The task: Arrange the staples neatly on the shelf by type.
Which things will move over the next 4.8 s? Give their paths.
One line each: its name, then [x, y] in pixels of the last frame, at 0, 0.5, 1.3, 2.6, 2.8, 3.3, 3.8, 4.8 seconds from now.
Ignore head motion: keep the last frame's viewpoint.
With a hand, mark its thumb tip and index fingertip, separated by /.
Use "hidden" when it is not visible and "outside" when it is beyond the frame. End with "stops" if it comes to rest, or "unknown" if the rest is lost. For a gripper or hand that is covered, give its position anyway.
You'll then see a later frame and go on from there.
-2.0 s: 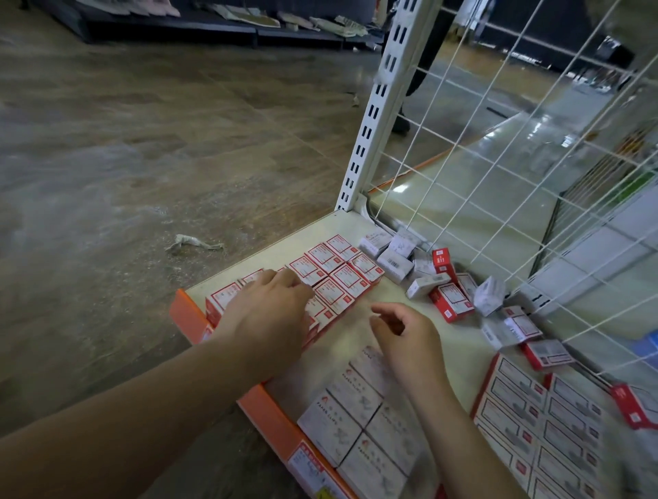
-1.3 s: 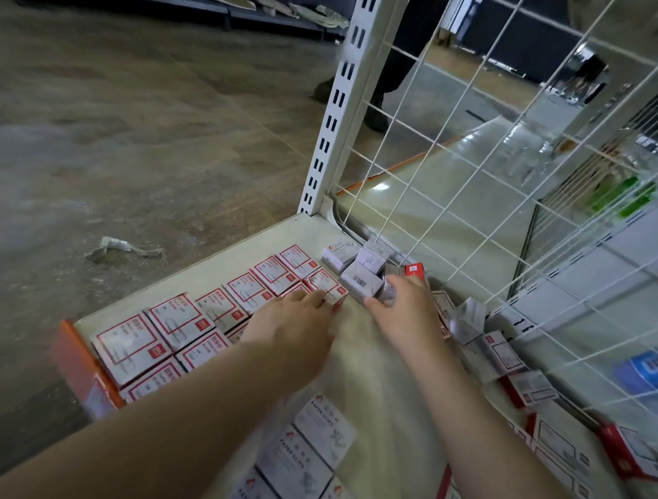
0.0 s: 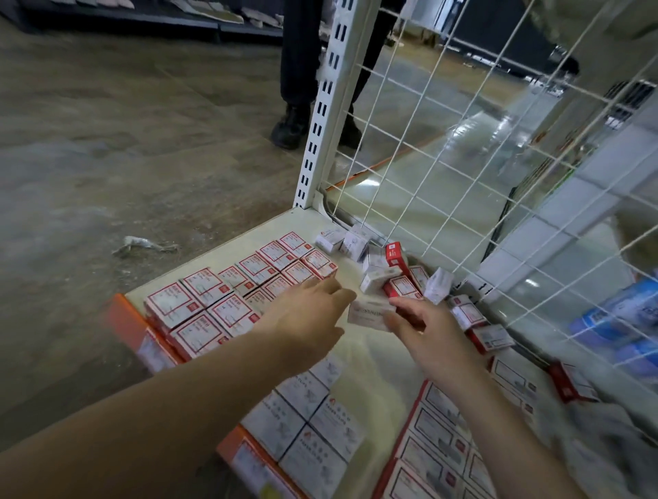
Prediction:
white paper clips box: [370, 314] [392, 346] [385, 366] [392, 371] [381, 371] [375, 379] [357, 394] [357, 396]
left hand: [354, 310]/[367, 273] [373, 326]/[379, 314] [368, 336]/[366, 320] [342, 354]/[351, 335] [347, 374]/[356, 346] [346, 390]/[354, 345] [345, 388]/[364, 352] [351, 364]/[348, 355]
right hand: [383, 307]/[384, 288] [420, 331]/[411, 341] [406, 354]/[405, 346] [413, 366]/[410, 361] [402, 366]/[401, 361] [380, 372]/[379, 342] [361, 387]/[358, 353] [393, 327]/[387, 308]

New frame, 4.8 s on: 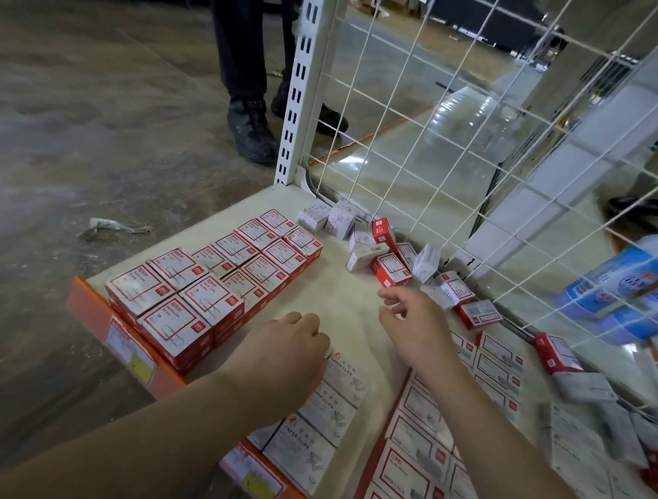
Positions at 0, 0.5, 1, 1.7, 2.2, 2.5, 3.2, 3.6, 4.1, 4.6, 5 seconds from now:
white paper clips box: [341, 219] [341, 219] [339, 219] [349, 238] [347, 298] [347, 315] [361, 318] [356, 326] [356, 327] [367, 317] [356, 319]
left hand: [337, 345]/[334, 336] [296, 259]/[302, 248] [289, 250]/[285, 260] [300, 266]/[300, 256] [323, 292]/[325, 276] [318, 302]/[322, 290] [337, 323]/[331, 295] [326, 320]/[330, 303] [327, 326]/[331, 305] [325, 332]/[332, 303] [322, 341]/[336, 320]
right hand: [380, 305]/[374, 286] [361, 227]/[365, 209] [347, 223]/[349, 219] [368, 234]/[371, 219] [364, 295]/[368, 283] [365, 313]/[357, 301] [383, 314]/[380, 304] [366, 342]/[371, 316] [357, 359]/[367, 314] [371, 342]/[378, 302] [359, 340]/[358, 313]

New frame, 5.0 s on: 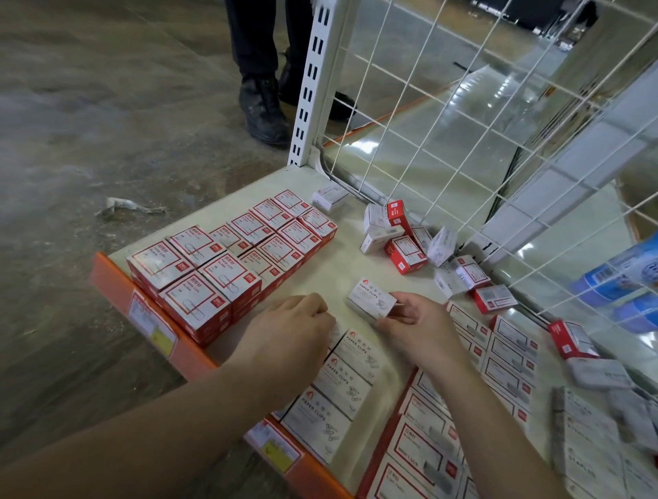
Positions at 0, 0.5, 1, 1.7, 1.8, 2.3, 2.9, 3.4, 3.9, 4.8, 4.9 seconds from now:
white paper clips box: [371, 300] [351, 300] [342, 300] [345, 300] [344, 299] [348, 305] [343, 302] stops
white staples box: [380, 239] [380, 239] [380, 239] [380, 239] [380, 239] [380, 239] [380, 239] [373, 246] [386, 267] [398, 318] [395, 317]
left hand: [338, 320]/[351, 300] [343, 320]/[352, 303] [340, 319]/[347, 311] [339, 320]/[348, 305] [339, 320]/[350, 300] [347, 302]/[357, 280] [361, 278]/[350, 286] [360, 279]/[351, 286] [363, 287]/[366, 260] [365, 297]/[372, 306] [359, 301]/[371, 314]
right hand: [373, 321]/[373, 294] [361, 300]/[360, 279] [346, 303]/[344, 283] [348, 305]/[343, 287] [346, 306]/[343, 288] [363, 297]/[359, 278] [392, 244]/[393, 213] [384, 244]/[376, 229] [395, 258]/[392, 249] [408, 327]/[408, 297] [406, 338]/[413, 297]

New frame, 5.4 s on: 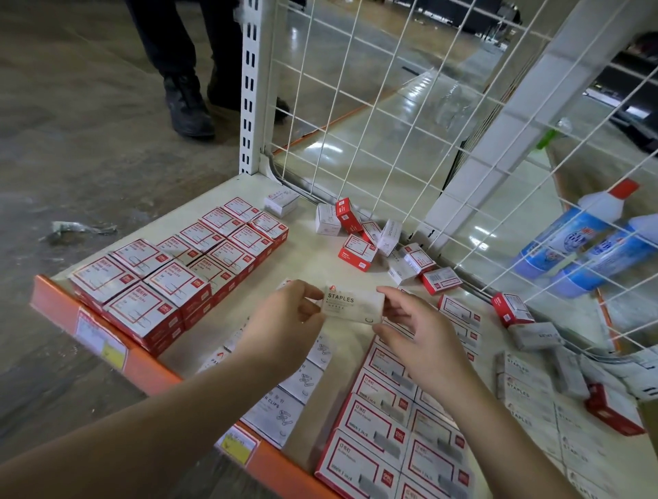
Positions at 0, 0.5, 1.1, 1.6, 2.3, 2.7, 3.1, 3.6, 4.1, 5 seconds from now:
white staples box: [353, 305] [366, 314] [476, 382] [616, 451] [615, 426] [604, 412] [592, 408] [577, 403] [580, 404] [583, 404]
left hand: [321, 308]/[326, 295] [335, 313]/[337, 294] [399, 374]/[407, 361] [474, 416]/[476, 397] [580, 449]/[572, 415] [582, 438]/[571, 392] [576, 429]/[559, 404] [569, 420]/[567, 397] [571, 421]/[567, 397] [519, 377]/[512, 368]
right hand: [371, 323]/[372, 280] [382, 331]/[381, 293] [485, 400]/[477, 375] [624, 477]/[615, 458] [621, 437]/[611, 442] [611, 421]/[593, 413] [606, 410]/[587, 393] [586, 406]/[574, 382] [593, 410]/[582, 384] [549, 348]/[546, 316]

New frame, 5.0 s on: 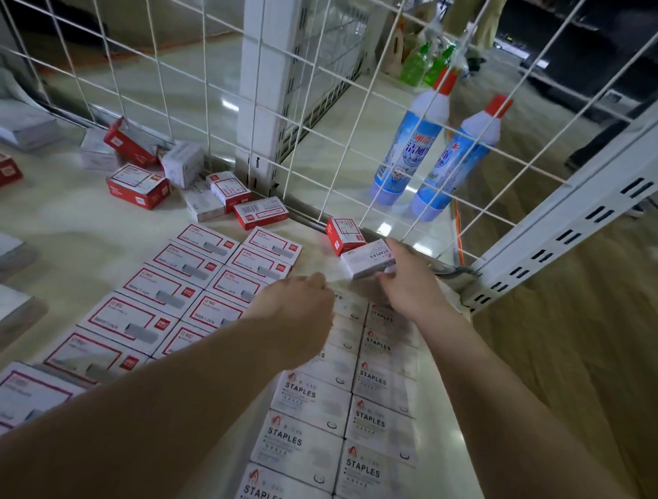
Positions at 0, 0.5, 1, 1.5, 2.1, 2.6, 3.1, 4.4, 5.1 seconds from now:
white staples box: [367, 259] [365, 262] [376, 275] [345, 323] [351, 308] [343, 342] [349, 334] [378, 289] [348, 276]
left hand: [327, 305]/[329, 298] [329, 303]/[327, 298] [310, 295]/[316, 281] [315, 305]/[319, 308] [327, 303]/[334, 319] [311, 323]/[346, 304] [310, 330]/[321, 321] [317, 313]/[333, 291] [320, 305]/[330, 296]
right hand: [377, 270]/[379, 237] [371, 266]/[374, 241] [375, 287]/[392, 263] [344, 338]/[352, 296] [348, 340]/[343, 329] [366, 353]/[356, 349] [363, 354]/[368, 307] [391, 306]/[384, 280] [374, 295]/[363, 284]

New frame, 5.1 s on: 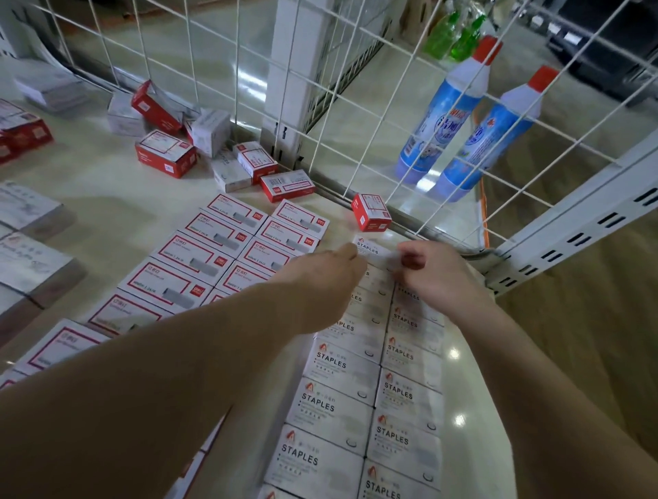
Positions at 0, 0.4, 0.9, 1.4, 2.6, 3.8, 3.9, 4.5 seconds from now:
white staples box: [421, 264] [421, 264] [421, 264] [422, 261] [445, 257] [415, 308] [415, 308] [449, 283]
left hand: [348, 280]/[358, 272] [346, 271]/[361, 256] [373, 271]/[365, 264] [402, 295]/[407, 277] [392, 277]/[397, 255] [386, 314]/[388, 290] [386, 314]/[388, 290] [393, 299]/[399, 274]
right hand: [400, 273]/[389, 262] [391, 266]/[387, 245] [424, 261]/[418, 250] [412, 265]/[435, 279] [445, 274]/[470, 299] [439, 327]/[438, 279] [440, 326]/[436, 280] [468, 301]/[459, 283]

